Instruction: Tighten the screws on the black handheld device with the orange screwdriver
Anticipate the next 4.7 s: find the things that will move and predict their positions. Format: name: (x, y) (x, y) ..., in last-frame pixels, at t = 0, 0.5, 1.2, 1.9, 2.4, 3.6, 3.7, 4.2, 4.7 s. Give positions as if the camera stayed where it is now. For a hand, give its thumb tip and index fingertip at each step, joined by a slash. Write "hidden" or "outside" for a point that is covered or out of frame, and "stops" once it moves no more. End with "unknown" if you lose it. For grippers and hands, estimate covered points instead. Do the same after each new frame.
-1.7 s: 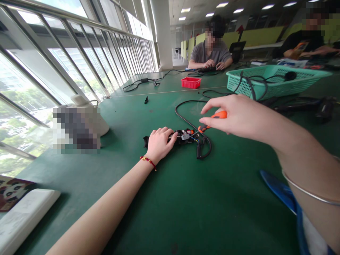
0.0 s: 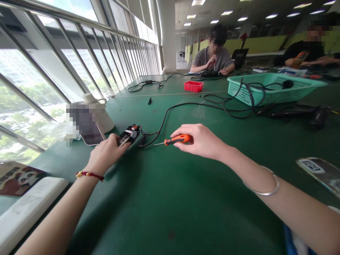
orange and black screwdriver: (176, 140) (209, 121) (210, 128) (214, 137) (214, 137) (210, 141) stops
black corded handheld device: (121, 140) (94, 141) (140, 135) (176, 132) stops
left hand: (131, 142)/(120, 144) (107, 135)/(93, 133) (144, 136)/(141, 131) (135, 131)/(141, 125) (126, 146)/(130, 142) (177, 145)/(178, 142) (177, 145)/(178, 143) (177, 146)/(178, 145) (177, 147)/(178, 146)
right hand: (177, 145)/(173, 140) (207, 101)/(211, 111) (192, 117)/(201, 122) (191, 140)/(194, 132) (190, 138)/(196, 134) (186, 140)/(193, 135) (185, 140)/(192, 135) (186, 139)/(190, 137) (186, 139)/(190, 137)

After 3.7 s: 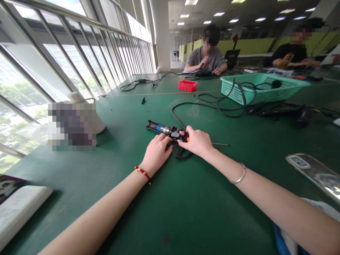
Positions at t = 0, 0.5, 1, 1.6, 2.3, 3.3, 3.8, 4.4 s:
left hand: (171, 146)/(173, 143) (172, 147)/(173, 146) (171, 148)/(173, 147) (167, 140)/(171, 135) (168, 136)/(171, 135) (166, 139)/(171, 133) (167, 147)/(167, 147) (172, 141)/(173, 142)

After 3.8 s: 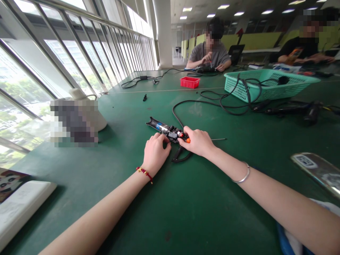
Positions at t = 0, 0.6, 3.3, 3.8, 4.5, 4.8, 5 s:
orange and black screwdriver: (203, 140) (203, 140) (186, 125) (191, 123) (196, 123) (196, 117) (198, 120)
left hand: (169, 144)/(169, 145) (173, 139)/(175, 140) (162, 140)/(165, 135) (161, 136)/(161, 123) (163, 137)/(161, 129) stops
right hand: (180, 140)/(185, 137) (179, 139)/(185, 136) (185, 127)/(181, 124) (190, 128)/(184, 116) (192, 122)/(197, 119) (198, 121)/(193, 108) (195, 117)/(199, 117)

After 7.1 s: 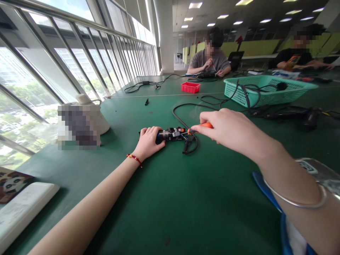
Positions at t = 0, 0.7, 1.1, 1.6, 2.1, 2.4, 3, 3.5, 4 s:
right hand: (196, 127)/(207, 131) (198, 130)/(201, 131) (198, 128)/(206, 136) (193, 128)/(206, 130) (194, 129)/(206, 131) (203, 132)/(202, 131) (197, 134)/(196, 132) (199, 126)/(202, 129) (198, 126)/(205, 133)

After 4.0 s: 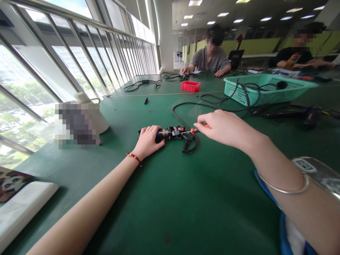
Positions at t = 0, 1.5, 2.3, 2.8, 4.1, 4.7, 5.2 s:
orange and black screwdriver: (200, 128) (196, 121) (205, 146) (203, 147) (199, 151) stops
right hand: (198, 126)/(204, 133) (195, 114)/(198, 119) (204, 144)/(203, 147) (201, 146)/(200, 148) (198, 155)/(202, 143) (196, 155)/(200, 145) (198, 153)/(199, 143)

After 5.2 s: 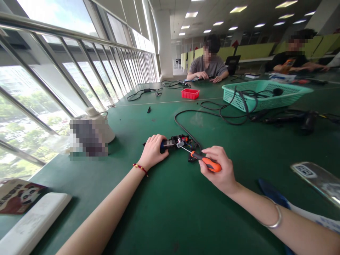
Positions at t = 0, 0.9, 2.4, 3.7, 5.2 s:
orange and black screwdriver: (203, 159) (204, 156) (201, 157) (198, 161) (188, 180)
black corded handheld device: (169, 144) (169, 143) (170, 144) (170, 144) (119, 150)
left hand: (166, 150)/(167, 143) (168, 150)/(168, 143) (168, 150)/(168, 143) (169, 149)/(171, 141) (128, 151)/(115, 155)
right hand: (201, 162)/(203, 153) (202, 159)/(204, 152) (201, 162)/(203, 152) (198, 166)/(199, 157) (188, 188)/(187, 187)

